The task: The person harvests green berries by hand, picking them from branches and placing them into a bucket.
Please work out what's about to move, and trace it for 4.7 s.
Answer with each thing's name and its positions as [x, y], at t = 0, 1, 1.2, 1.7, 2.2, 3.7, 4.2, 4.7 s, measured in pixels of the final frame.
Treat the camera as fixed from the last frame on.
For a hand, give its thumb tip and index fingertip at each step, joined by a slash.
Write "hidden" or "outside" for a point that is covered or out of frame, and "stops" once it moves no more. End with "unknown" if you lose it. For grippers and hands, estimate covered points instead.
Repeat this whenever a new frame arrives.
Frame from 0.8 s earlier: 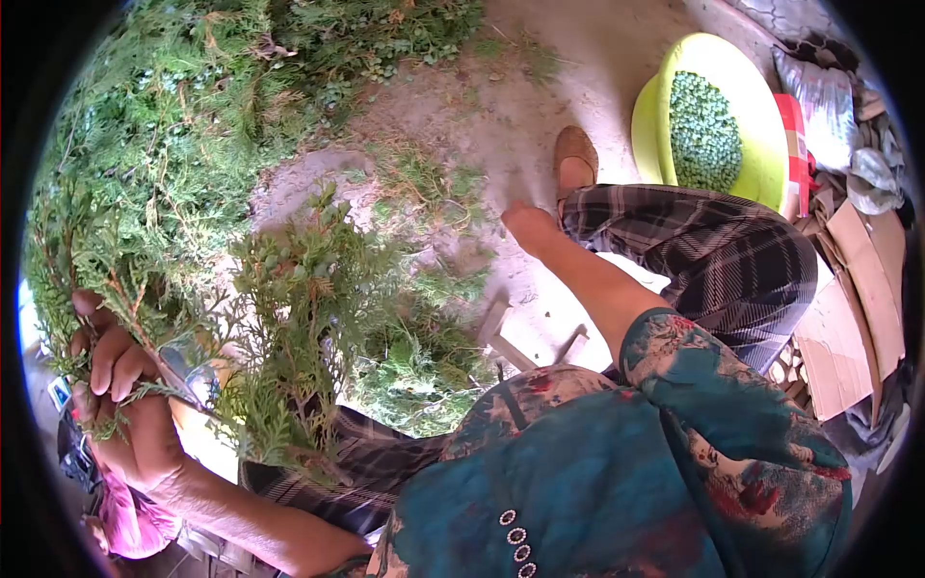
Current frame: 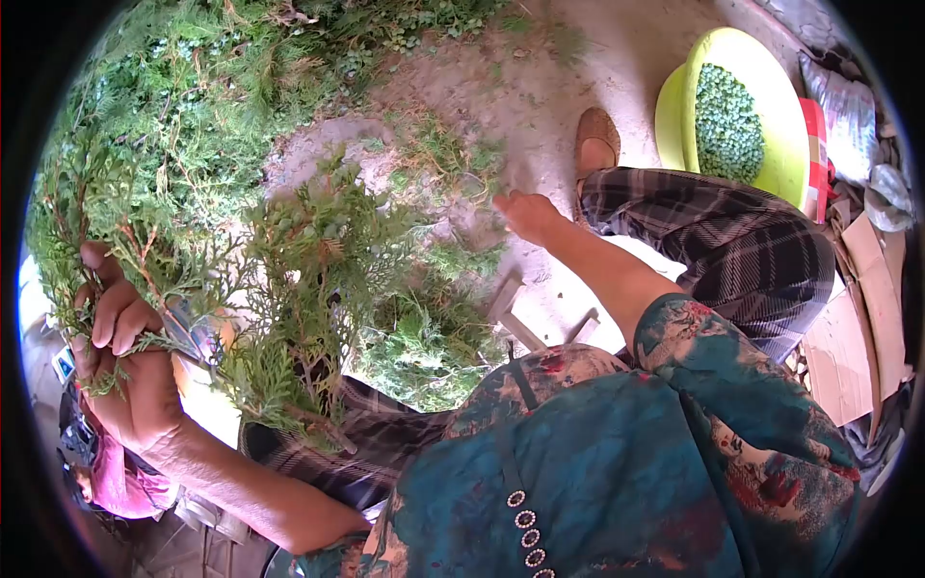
leafy cypress branch with berries: [199, 315] hidden [106, 84] [108, 77] [148, 79] [172, 23] [170, 71] [163, 81]

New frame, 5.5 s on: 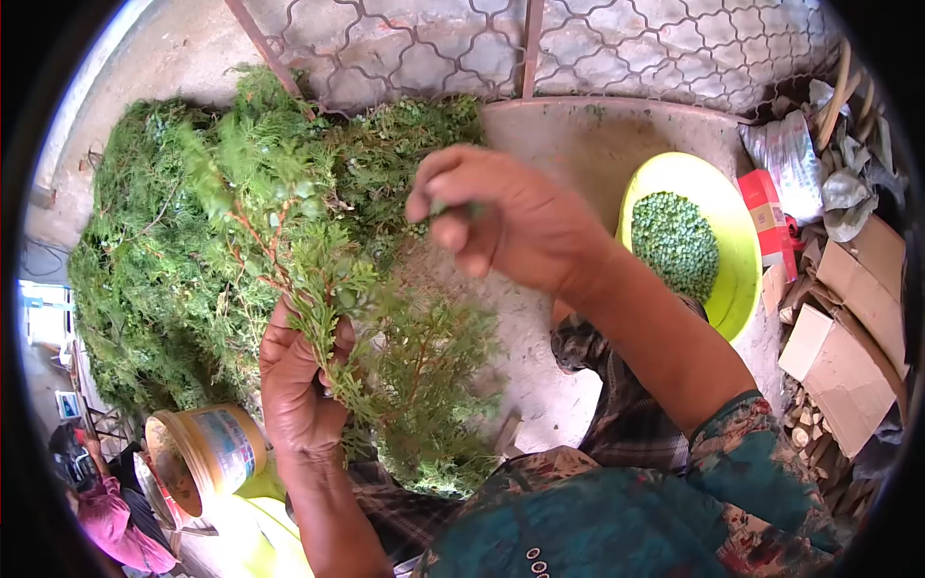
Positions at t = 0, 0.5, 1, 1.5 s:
leafy cypress branch with berries: [330, 296] [346, 293] [347, 301] [357, 314]
handful of green berries: [451, 211] [417, 263] hidden hidden
left hand: [312, 330]/[319, 294] [337, 319]/[340, 284] [337, 322]/[332, 285] [339, 317]/[339, 293]
right hand: [456, 166]/[440, 166] [375, 296]/[356, 254] [368, 320]/[348, 281] [395, 328]/[399, 307]

